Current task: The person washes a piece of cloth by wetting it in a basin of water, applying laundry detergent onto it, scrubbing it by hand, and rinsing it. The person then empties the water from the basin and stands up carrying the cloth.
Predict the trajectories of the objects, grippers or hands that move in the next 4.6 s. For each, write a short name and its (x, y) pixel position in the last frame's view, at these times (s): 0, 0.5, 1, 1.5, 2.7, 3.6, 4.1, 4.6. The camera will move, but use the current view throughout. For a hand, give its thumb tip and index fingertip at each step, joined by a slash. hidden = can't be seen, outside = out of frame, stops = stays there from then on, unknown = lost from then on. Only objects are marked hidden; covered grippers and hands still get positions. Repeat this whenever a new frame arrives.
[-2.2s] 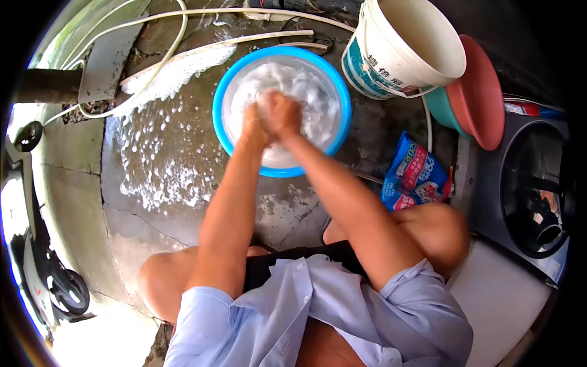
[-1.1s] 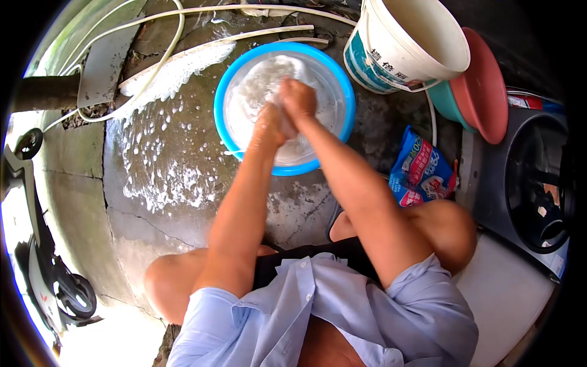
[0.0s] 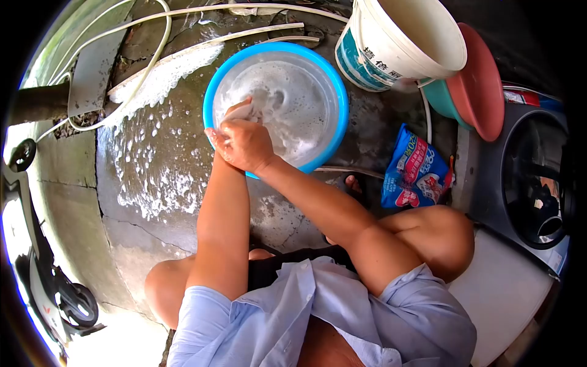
pinkish-beige cloth: (237, 117) (268, 119) (274, 95) (265, 84) (269, 120) (244, 113) (261, 125) (243, 115)
left hand: (233, 111)/(250, 100) (252, 102)/(268, 100) (245, 81)/(256, 67) (228, 76)/(220, 68) (247, 110)/(238, 106) (243, 97)/(257, 99) (237, 112)/(253, 113) (241, 106)/(257, 104)
right hand: (216, 132)/(229, 134) (272, 86)/(273, 97) (302, 82)/(290, 71) (306, 75)/(297, 65) (298, 104)/(306, 88) (248, 103)/(255, 105) (267, 110)/(287, 87) (225, 118)/(237, 125)

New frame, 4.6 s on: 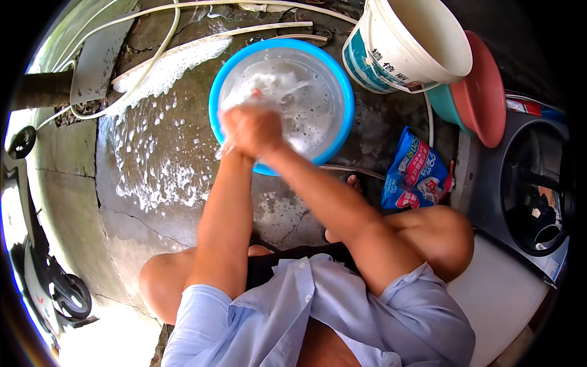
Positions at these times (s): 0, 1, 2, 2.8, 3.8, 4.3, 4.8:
pinkish-beige cloth: (249, 108) (260, 109) (279, 111) (282, 43) (279, 41) (276, 103) (285, 57)
left hand: (247, 99)/(264, 98) (254, 100)/(263, 100) (267, 92)/(249, 71) (259, 27)/(255, 8) (220, 49)/(227, 31) (256, 153)/(260, 149) (204, 29)/(209, 24)
right hand: (232, 109)/(244, 118) (251, 110)/(263, 110) (294, 92)/(279, 75) (328, 6)/outside (334, 18)/(322, 4) (305, 139)/(302, 140) (362, 7)/(355, 7)

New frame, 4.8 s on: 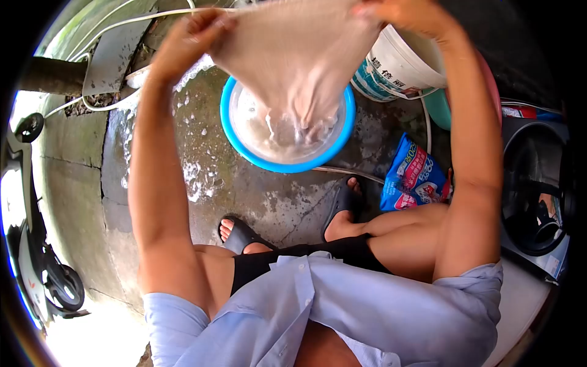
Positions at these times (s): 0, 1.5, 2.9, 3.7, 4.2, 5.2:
pinkish-beige cloth: (295, 55) (301, 40) (284, 8) (283, 44) (261, 84) (288, 101)
left hand: (231, 27)/(233, 25) outside unknown
right hand: (358, 16)/(353, 16) outside (271, 66)/(266, 45) outside (306, 83)/(274, 68) (295, 116)/(293, 110)

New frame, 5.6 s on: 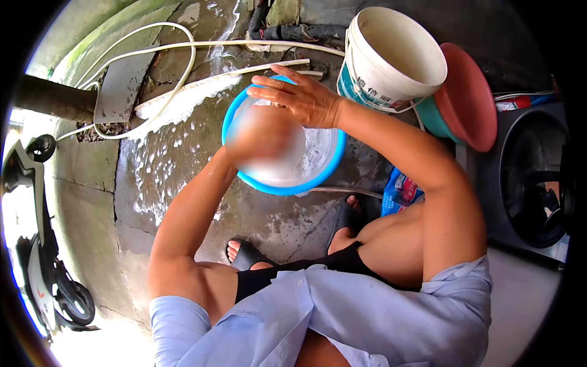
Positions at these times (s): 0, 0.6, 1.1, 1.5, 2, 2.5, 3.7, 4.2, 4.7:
pinkish-beige cloth: (280, 131) (286, 135) (280, 141) (298, 152) (196, 134) (188, 155) (229, 143) (218, 164) (182, 292)
clear plastic basin with blue rim: (284, 135) (284, 135) (284, 135) (284, 135) (274, 130) (259, 125) (274, 103) (301, 124) (301, 124)
left hand: (285, 128)/(281, 133) (282, 136)/(284, 126) (289, 141)/(285, 138) (285, 157)/(285, 148) (214, 141)/(212, 147) (207, 157)/(206, 160) (246, 145)/(250, 150) (240, 175)/(236, 178) (216, 323)/(205, 299)
right hand: (280, 110)/(258, 107) (287, 146)/(287, 141) (292, 118)/(276, 110) (305, 153)/(300, 143) (323, 125)/(322, 119) (296, 101)/(294, 98) (238, 51)/(241, 56) (377, 174)/(377, 169) (528, 301)/(525, 302)

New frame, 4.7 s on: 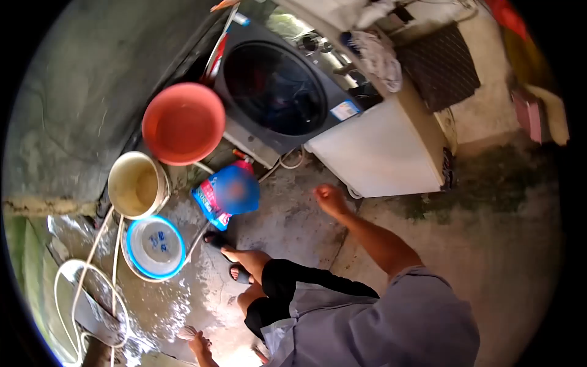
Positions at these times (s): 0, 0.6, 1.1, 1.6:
pinkish-beige cloth: (188, 334) (214, 292) (266, 269) (233, 280)
left hand: (200, 332)/(195, 330) (224, 285)/(226, 292) (280, 256)/(276, 263) (246, 267)/(245, 273)
right hand: (317, 192)/(319, 191) (404, 17)/(405, 22) (370, 1)/(376, 5) (392, 28)/(394, 29)

